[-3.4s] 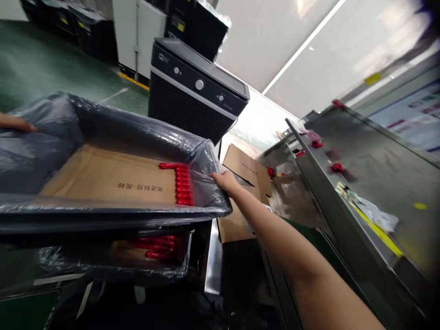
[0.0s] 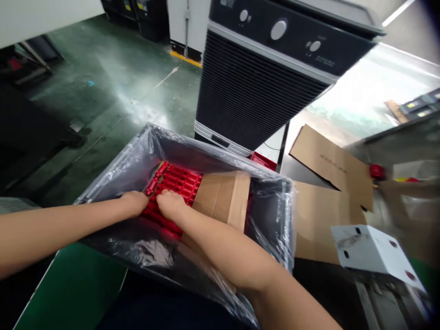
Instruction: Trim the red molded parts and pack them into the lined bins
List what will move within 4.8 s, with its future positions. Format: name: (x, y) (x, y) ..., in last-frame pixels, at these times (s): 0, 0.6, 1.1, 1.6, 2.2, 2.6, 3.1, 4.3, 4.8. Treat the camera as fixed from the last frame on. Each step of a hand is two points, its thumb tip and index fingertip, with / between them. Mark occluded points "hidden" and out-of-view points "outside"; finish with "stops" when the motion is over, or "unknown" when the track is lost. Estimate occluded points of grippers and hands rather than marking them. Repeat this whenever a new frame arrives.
left hand: (150, 205)/(146, 202) (104, 223)/(111, 222) (102, 221)/(106, 227) (103, 222)/(107, 226) (66, 193)/(57, 201) (85, 198)/(84, 205) (80, 192)/(74, 200) stops

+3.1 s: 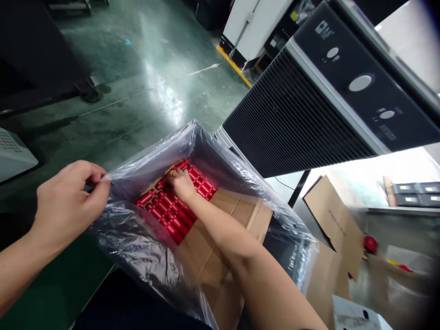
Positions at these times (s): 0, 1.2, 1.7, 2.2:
right hand: (169, 183)/(166, 185) (169, 181)/(162, 177) (178, 171)/(179, 170) (181, 168)/(180, 166)

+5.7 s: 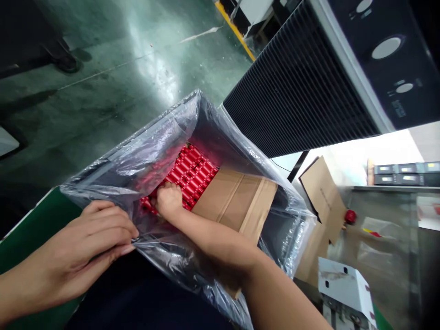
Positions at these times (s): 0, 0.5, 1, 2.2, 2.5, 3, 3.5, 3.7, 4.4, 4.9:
right hand: (155, 197)/(162, 193) (158, 200)/(162, 195) (168, 186)/(167, 187) (169, 185)/(167, 184) (169, 184)/(173, 181) (175, 189)/(176, 186) (169, 185)/(170, 180) (171, 182)/(172, 180) (174, 179)/(178, 176) (178, 180)/(181, 178)

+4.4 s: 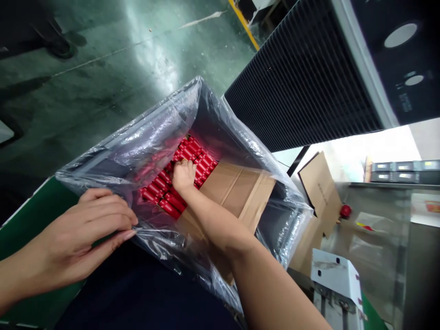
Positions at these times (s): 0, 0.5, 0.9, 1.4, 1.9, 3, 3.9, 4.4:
red molded tube part: (176, 166) (176, 168) (173, 170) (167, 173) stops
red molded tube part: hidden hidden hidden (180, 159) (181, 165) (173, 168) stops
right hand: (172, 172)/(176, 168) (177, 173)/(179, 170) (169, 171)/(172, 165) (180, 165)/(180, 162) (183, 161)/(185, 166) (184, 158)/(187, 157) (191, 156)/(190, 152) (189, 152)/(191, 153)

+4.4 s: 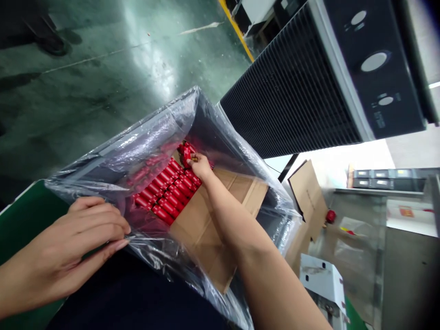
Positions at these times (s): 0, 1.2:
red molded tube part: (188, 158) (179, 162)

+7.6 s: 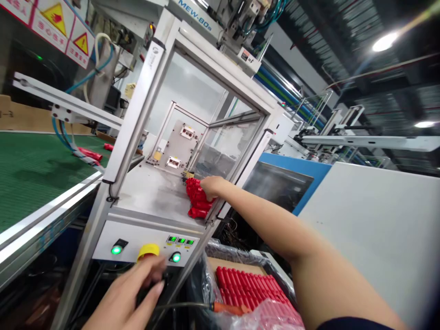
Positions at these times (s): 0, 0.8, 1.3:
red molded tube part: (197, 186) (186, 130) (184, 131)
right hand: (209, 201)/(207, 193) (187, 134)/(190, 131) (184, 142)/(186, 138)

